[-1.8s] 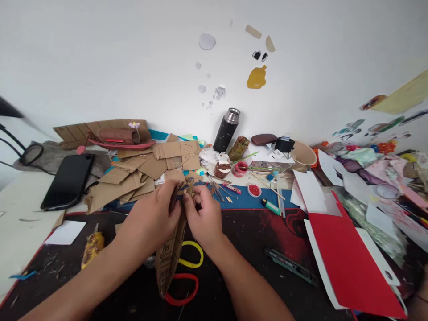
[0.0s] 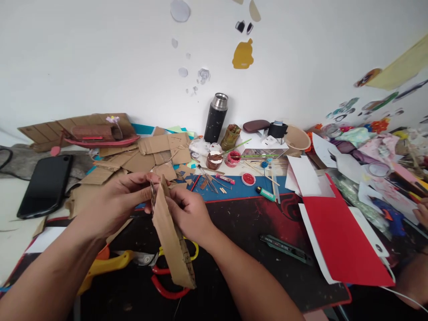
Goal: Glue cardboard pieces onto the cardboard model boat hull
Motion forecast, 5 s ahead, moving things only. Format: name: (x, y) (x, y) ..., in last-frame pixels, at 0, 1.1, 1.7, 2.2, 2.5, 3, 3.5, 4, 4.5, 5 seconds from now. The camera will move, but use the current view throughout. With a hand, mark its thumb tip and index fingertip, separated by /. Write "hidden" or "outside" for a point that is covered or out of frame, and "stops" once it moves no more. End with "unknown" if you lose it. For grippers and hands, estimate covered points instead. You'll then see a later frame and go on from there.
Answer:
cardboard model boat hull: (173, 235) (173, 234) (175, 234) (177, 234) (178, 236) (177, 237) (180, 237) (179, 239) (180, 241) (179, 236)
left hand: (165, 187)/(162, 185) (175, 196)/(165, 194) (173, 196)/(168, 193) (176, 189)/(170, 193) (177, 190)/(169, 196) (176, 189)/(168, 194) (171, 188)/(166, 195) (175, 190)/(166, 196) (179, 191)/(165, 197) (175, 186)/(164, 194)

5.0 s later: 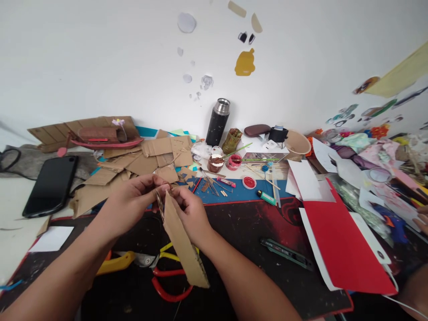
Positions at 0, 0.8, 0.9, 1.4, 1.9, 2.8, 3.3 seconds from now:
cardboard model boat hull: (181, 238) (178, 231) (179, 228) (176, 228) (176, 235) (176, 229) (178, 226)
left hand: (178, 188)/(167, 196) (168, 175)/(171, 175) unknown
right hand: (162, 197)/(167, 205) (166, 196)/(174, 209) (171, 192)/(175, 205) (171, 192)/(169, 194) (169, 197)/(168, 203) (181, 185)/(179, 187) (184, 181)/(187, 188)

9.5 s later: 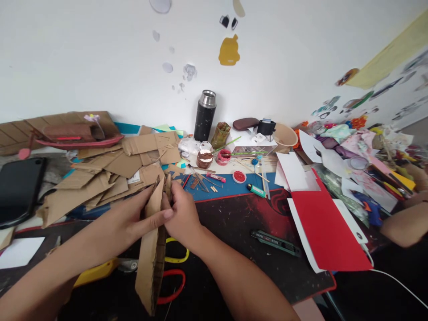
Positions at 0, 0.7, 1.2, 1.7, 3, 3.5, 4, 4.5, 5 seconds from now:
cardboard model boat hull: (153, 244) (150, 242) (137, 238) (139, 229) (158, 232) (148, 219) (132, 206) (134, 208) (136, 208)
left hand: (169, 207)/(171, 196) (170, 203)/(169, 194) (156, 182)/(158, 178) (151, 186)/(142, 192) (158, 198)/(162, 180) (151, 192)/(153, 176) (133, 176)/(122, 162) (128, 180)/(121, 167) (136, 178)/(130, 168)
right hand: (158, 196)/(164, 199) (158, 195)/(162, 198) (155, 189)/(160, 187) (156, 187)/(162, 186) (161, 180)/(169, 185) (157, 184)/(161, 185) (132, 209)/(134, 205) (139, 210)/(139, 212) (141, 208)/(143, 210)

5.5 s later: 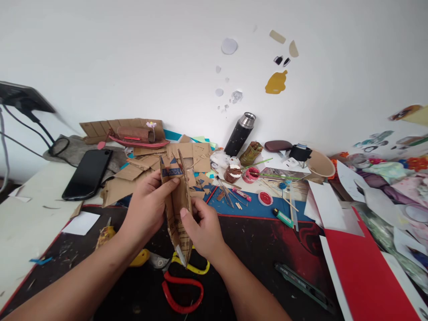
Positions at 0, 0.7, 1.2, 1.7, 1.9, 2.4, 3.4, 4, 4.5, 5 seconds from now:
left hand: (184, 178)/(180, 173) (187, 181)/(182, 174) (184, 181)/(183, 176) (185, 181)/(182, 176) (186, 182)/(183, 176) (188, 180)/(183, 176) (185, 179)/(183, 176) (182, 178)/(182, 180) (183, 180)/(181, 180) (189, 182)/(184, 180)

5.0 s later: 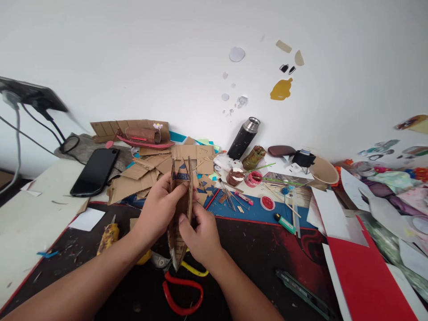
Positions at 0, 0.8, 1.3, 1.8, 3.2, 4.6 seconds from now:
cardboard model boat hull: (180, 214) (182, 211) (182, 210) (177, 215) (175, 234) (181, 244)
left hand: (193, 183)/(189, 181) (187, 178)/(188, 180) (187, 178)/(189, 179) (181, 174)/(182, 174) (189, 194)/(188, 192) (201, 192)/(194, 200)
right hand: (179, 218)/(177, 215) (183, 212)/(182, 214) (182, 215)/(180, 213) (179, 211)/(178, 212) (198, 198)/(197, 199) (192, 205)/(195, 208)

